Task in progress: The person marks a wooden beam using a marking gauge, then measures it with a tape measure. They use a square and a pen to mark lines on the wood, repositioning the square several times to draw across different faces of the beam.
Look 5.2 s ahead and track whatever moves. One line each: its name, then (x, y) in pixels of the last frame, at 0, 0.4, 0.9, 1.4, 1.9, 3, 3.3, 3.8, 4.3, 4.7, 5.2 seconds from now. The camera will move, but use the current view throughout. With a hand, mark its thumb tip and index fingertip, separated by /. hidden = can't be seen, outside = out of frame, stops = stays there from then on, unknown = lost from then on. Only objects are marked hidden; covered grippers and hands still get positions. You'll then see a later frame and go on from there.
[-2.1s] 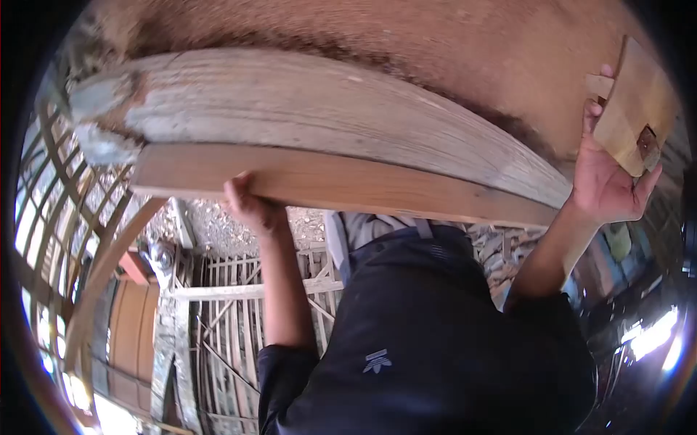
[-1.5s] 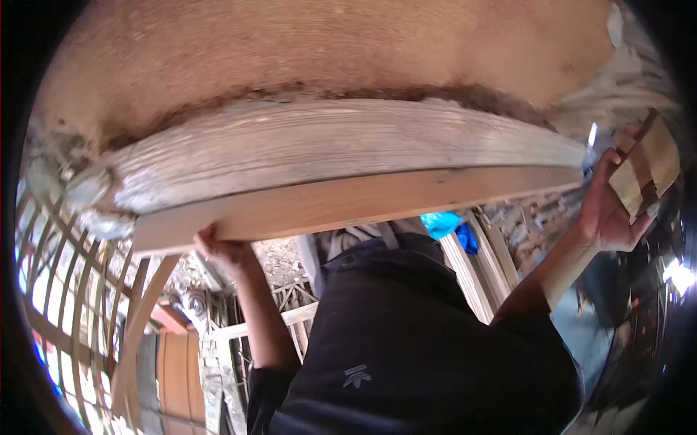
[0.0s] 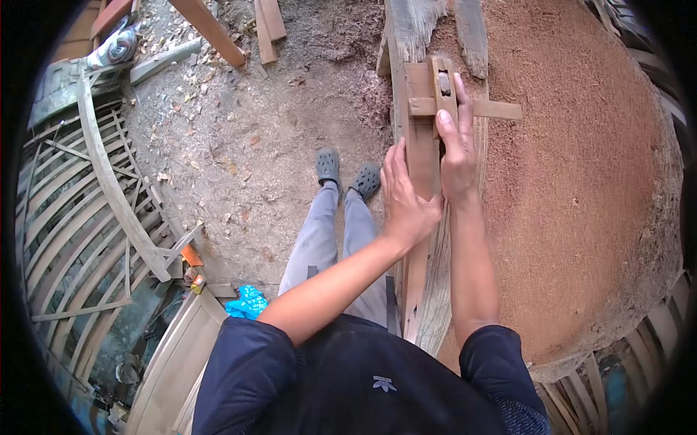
wooden marking gauge: (444, 95) (445, 102) (444, 89) (443, 84) (445, 99) (444, 93) (444, 94) (444, 96) (445, 103) (446, 109) (443, 74)

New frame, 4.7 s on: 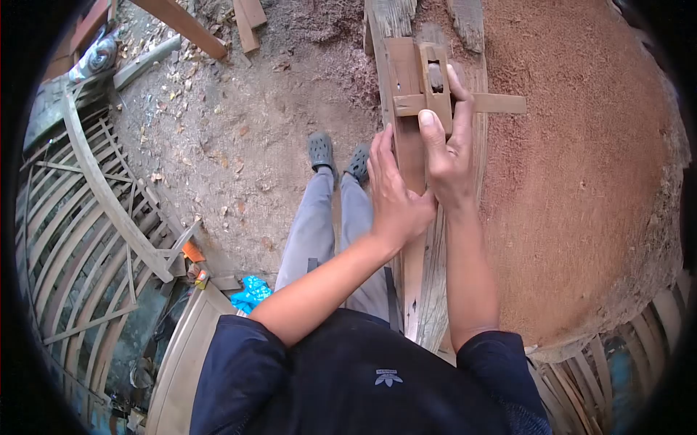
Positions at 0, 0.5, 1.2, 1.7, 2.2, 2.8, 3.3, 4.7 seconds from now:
long brown wooden beam: (413, 269) (414, 269) (414, 269) (413, 272) (414, 271) (414, 269) (414, 270) (401, 380)
wooden marking gauge: (436, 89) (430, 48) (433, 70) (432, 70) (432, 67) (430, 57) (430, 53) (296, 417)
left hand: (432, 178)/(389, 123) (429, 183)/(388, 128) (428, 178)/(387, 124) (428, 182)/(388, 130) (430, 181)/(389, 130) (428, 183)/(389, 131) (431, 181)/(389, 129) (245, 231)/(240, 212)
right hand: (422, 104)/(448, 61) (421, 75)/(434, 37) (421, 79)/(437, 39) (418, 84)/(436, 44) (423, 94)/(438, 52) (423, 83)/(437, 46) (421, 84)/(438, 44) (289, 425)/(300, 418)

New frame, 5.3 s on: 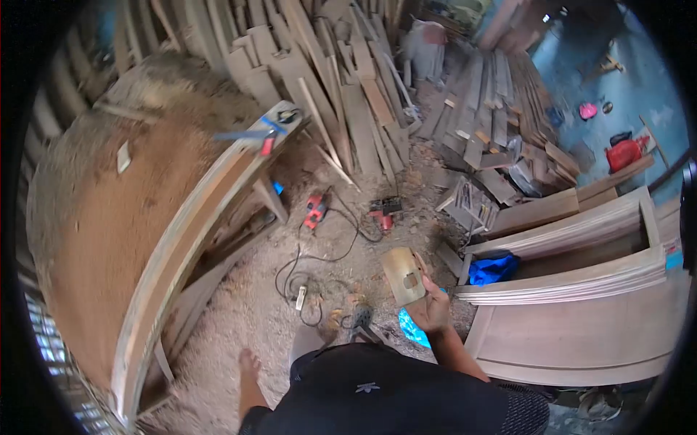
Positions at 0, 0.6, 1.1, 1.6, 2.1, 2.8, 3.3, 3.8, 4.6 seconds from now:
long brown wooden beam: (176, 248) (176, 248) (186, 232) (191, 225) (215, 202) stops
wooden marking gauge: (404, 276) (343, 143) (246, 125) (221, 159) (223, 160) (223, 159) (224, 157) (219, 166) (217, 167)
left hand: (244, 346)/(245, 345) (188, 234)/(195, 249) (190, 211)/(198, 239) (191, 217)/(193, 240) (193, 224)/(198, 231) (193, 227)/(197, 231) (192, 226)/(194, 234) stops
right hand: (430, 276)/(415, 257) (355, 131)/(341, 135) (248, 118)/(240, 118) (225, 152)/(214, 165) (225, 155)/(214, 166) (226, 156)/(214, 166) (229, 154)/(217, 164) (223, 162)/(213, 172) (223, 161)/(212, 170)

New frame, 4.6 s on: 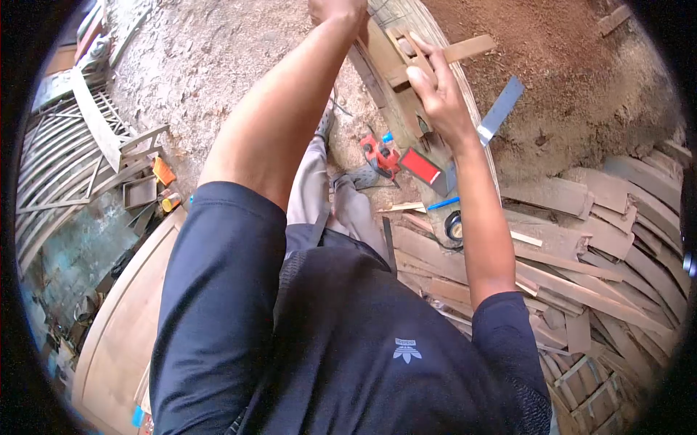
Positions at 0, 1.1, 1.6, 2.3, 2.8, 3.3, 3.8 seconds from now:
long brown wooden beam: (374, 35) (374, 36) (371, 38) (369, 37) outside outside outside
wooden marking gauge: (412, 58) (423, 73) (427, 80) (439, 93) (529, 272) (445, 303) (439, 223)
left hand: outside outside outside outside (354, 4)/outside outside (204, 104)/(212, 103)
right hand: (416, 77)/(415, 45) (423, 86)/(421, 56) (423, 90)/(421, 61) (448, 110)/(451, 75) (532, 299)/(542, 268) (463, 339)/(488, 289) (463, 265)/(499, 202)

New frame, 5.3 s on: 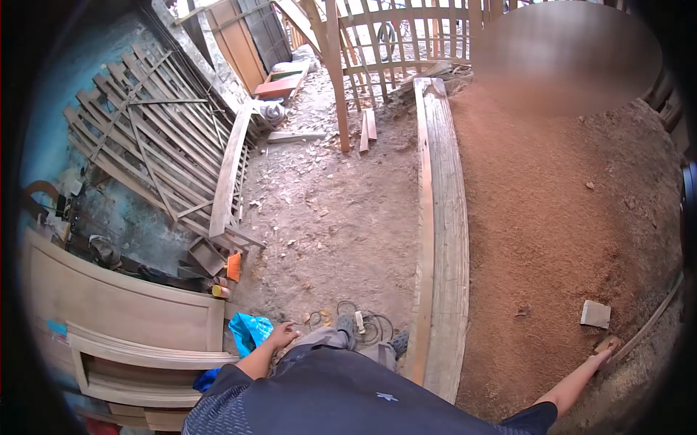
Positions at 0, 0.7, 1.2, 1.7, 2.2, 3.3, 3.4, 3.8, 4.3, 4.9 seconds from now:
long brown wooden beam: (426, 245) (426, 245) (429, 244) (425, 248) (417, 258) (430, 250) (431, 251) (432, 253) (423, 292) (422, 304)
left hand: (300, 333)/(293, 323) (317, 330)/(310, 321) (421, 273)/(418, 268) (427, 290)/(432, 284) (412, 312)/(424, 304) (426, 286)/(434, 286) (425, 289)/(434, 288) (423, 284)/(428, 278) (344, 263)/(349, 267) (356, 261)/(357, 260)
right hand: (615, 343)/(612, 350) (454, 348)/(477, 340) (413, 361)/(432, 349) (396, 373)/(436, 357) (382, 389)/(419, 380) (392, 366)/(428, 355) (391, 369)/(427, 358) (393, 365)/(429, 356) (402, 359)/(432, 349) (412, 371)/(441, 371)

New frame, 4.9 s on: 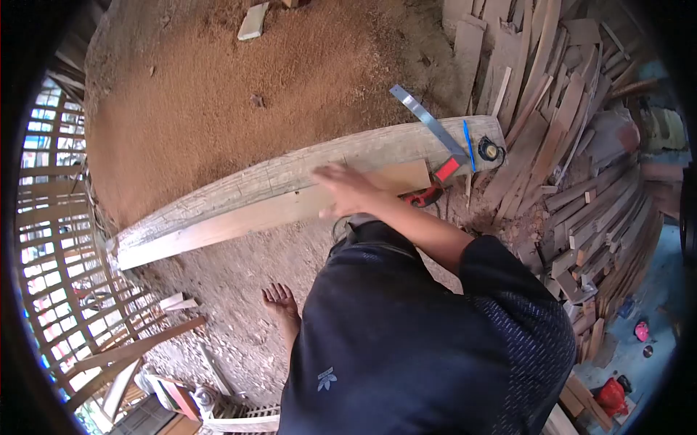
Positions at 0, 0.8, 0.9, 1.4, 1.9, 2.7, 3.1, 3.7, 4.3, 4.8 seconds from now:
red-handled try square: (438, 130) (438, 130) (438, 130) (437, 125) (286, 202) (251, 308) (256, 329) (257, 385) (196, 365) (148, 352)
blue pen: (469, 146) (475, 114) (476, 123) (462, 150) (347, 201) (378, 130) (300, 164) (218, 266) (171, 313) (147, 332)
black and yellow tape measure: (489, 150) (489, 150) (489, 150) (489, 150) (489, 150) (372, 140) (298, 177) (269, 239) hidden hidden
left hand: (260, 291)/(264, 288) (268, 293)/(270, 293) (270, 294)/(273, 294) (275, 268)/(272, 262) (266, 190)/(292, 174) (236, 299)/(251, 301) (249, 320)/(262, 319) (247, 383)/(255, 380) (185, 364)/(193, 362) (137, 355)/(143, 354)
right hand: (331, 198)/(319, 168) (473, 129)/(476, 125) (470, 134)/(477, 132) (450, 155)/(475, 158) (350, 204)/(364, 180) (374, 152)/(380, 129) (313, 180)/(299, 160) (223, 270)/(223, 262) (174, 318)/(177, 313) (154, 339)/(152, 335)

